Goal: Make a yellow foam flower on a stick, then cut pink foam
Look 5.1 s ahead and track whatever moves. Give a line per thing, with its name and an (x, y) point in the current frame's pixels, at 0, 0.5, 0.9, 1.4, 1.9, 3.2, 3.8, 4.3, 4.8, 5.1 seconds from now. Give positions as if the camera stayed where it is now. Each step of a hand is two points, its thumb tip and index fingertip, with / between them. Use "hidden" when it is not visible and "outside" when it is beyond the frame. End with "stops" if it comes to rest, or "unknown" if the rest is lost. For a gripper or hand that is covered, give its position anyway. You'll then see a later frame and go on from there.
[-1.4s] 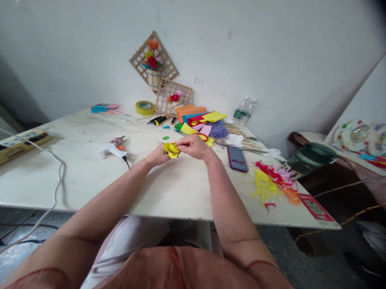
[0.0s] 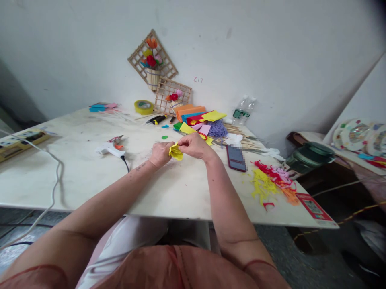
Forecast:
yellow foam flower on a stick: (176, 152) (176, 152) (176, 152) (176, 151) (175, 151) (164, 141) (171, 145) (166, 141) (162, 139) (163, 138)
left hand: (173, 150)/(171, 152) (173, 150)/(172, 153) (174, 150)/(172, 152) (173, 149)/(171, 152) (172, 148)/(170, 151) (165, 141)/(166, 142) (171, 149)/(171, 151) (167, 142)/(166, 146) (164, 140)/(164, 144) (163, 140)/(162, 141)
right hand: (180, 148)/(176, 150) (180, 148)/(179, 152) (179, 149)/(178, 152) (178, 147)/(178, 149) (180, 147)/(177, 147) (172, 138)/(172, 137) (177, 141)/(171, 138) (179, 137)/(174, 134) (170, 142)/(169, 141) (167, 143)/(169, 142)

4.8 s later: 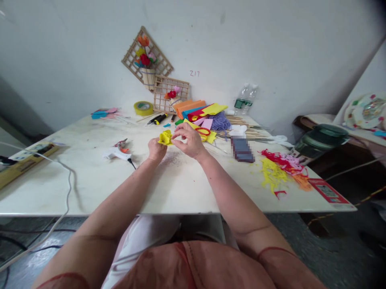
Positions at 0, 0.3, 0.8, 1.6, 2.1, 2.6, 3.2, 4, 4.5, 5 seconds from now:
yellow foam flower on a stick: (165, 138) (166, 137) (166, 137) (168, 137) (169, 137) (169, 136) (169, 137) (169, 136) (172, 139) (183, 135)
left hand: (167, 139)/(168, 143) (166, 139)/(166, 140) (165, 137)/(164, 139) (165, 137)/(163, 139) (165, 137)/(163, 139) (164, 138)/(163, 140) (166, 138)/(163, 140) (167, 138)/(165, 140) (171, 141)/(169, 142) (176, 140)/(174, 139)
right hand: (173, 140)/(172, 140) (170, 141)/(172, 140) (171, 139)/(171, 140) (171, 139)/(173, 140) (173, 139)/(174, 139) (174, 139)/(174, 141) (171, 139)/(172, 140) (171, 140)/(171, 142) (175, 140)/(175, 142) (185, 136)/(184, 137)

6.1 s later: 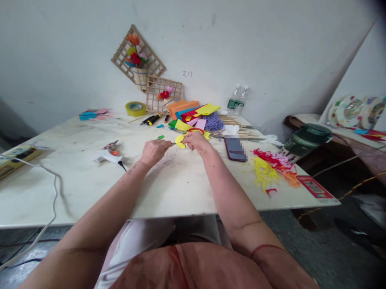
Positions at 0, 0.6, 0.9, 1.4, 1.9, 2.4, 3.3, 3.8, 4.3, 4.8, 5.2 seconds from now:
yellow foam flower on a stick: (180, 141) (175, 137) (175, 134) (168, 137) (167, 138) (166, 138) (157, 139) (158, 136) (159, 136) (160, 138) (160, 139)
left hand: (172, 145)/(171, 146) (170, 143)/(168, 147) (169, 141)/(169, 142) (162, 134)/(162, 145) (164, 135)/(160, 146) (164, 139)/(158, 147) (157, 140)/(156, 144) (156, 140)/(157, 144) (158, 140)/(160, 143) (159, 141)/(162, 143) (158, 142)/(163, 140)
right hand: (182, 141)/(185, 140) (176, 139)/(179, 140) (176, 136)/(176, 137) (170, 139)/(170, 140) (173, 142)/(168, 145) (173, 142)/(171, 147) (168, 143)/(160, 141) (172, 136)/(168, 134) (171, 136)/(167, 135) (168, 137)/(166, 140) (168, 138)/(166, 141)

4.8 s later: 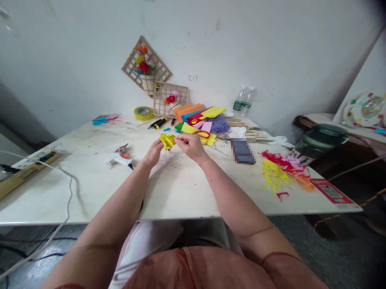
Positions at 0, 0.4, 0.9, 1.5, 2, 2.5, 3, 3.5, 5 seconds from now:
left hand: (167, 144)/(170, 146) (166, 145)/(170, 143) (166, 143)/(168, 145) (166, 139)/(165, 145) stops

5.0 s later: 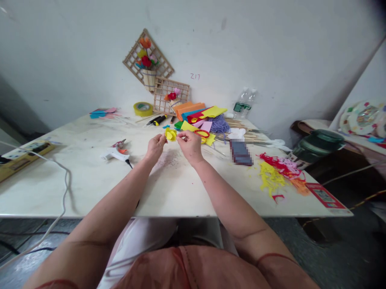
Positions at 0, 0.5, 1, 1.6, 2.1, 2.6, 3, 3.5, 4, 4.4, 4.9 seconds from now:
yellow foam flower on a stick: (171, 135) (171, 135) (173, 136) (175, 139) (180, 137) (181, 138) (182, 140) (181, 139) (178, 144) (174, 143) (172, 144)
left hand: (165, 134)/(166, 142) (163, 134)/(164, 142) (165, 133)/(165, 142) (169, 135)/(168, 146) (173, 142)/(174, 140) (174, 142)/(174, 141) (176, 144)/(175, 145) (176, 144)/(175, 146) (171, 143)/(173, 141) stops
right hand: (178, 137)/(177, 137) (176, 137)/(175, 136) (177, 138)/(176, 137) (181, 140)/(180, 141) (184, 139)/(185, 141) (186, 140)/(186, 143) (186, 144)/(186, 147) (185, 142)/(185, 144) (180, 144)/(181, 144) (175, 146)/(177, 147) (171, 147)/(173, 149)

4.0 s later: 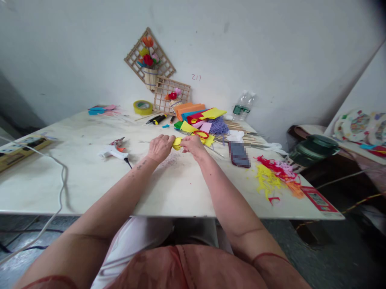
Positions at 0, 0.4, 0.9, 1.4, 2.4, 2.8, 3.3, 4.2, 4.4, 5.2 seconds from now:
yellow foam flower on a stick: (177, 144) (174, 143) (172, 143) (172, 141) (164, 138) (163, 139) (169, 140) (170, 143) stops
right hand: (180, 144)/(180, 144) (175, 145)/(177, 146) (171, 147)/(173, 149) (170, 145)/(171, 147) (174, 138)/(172, 136) (172, 142)/(169, 139) (178, 142)/(172, 139) (177, 142)/(174, 144) stops

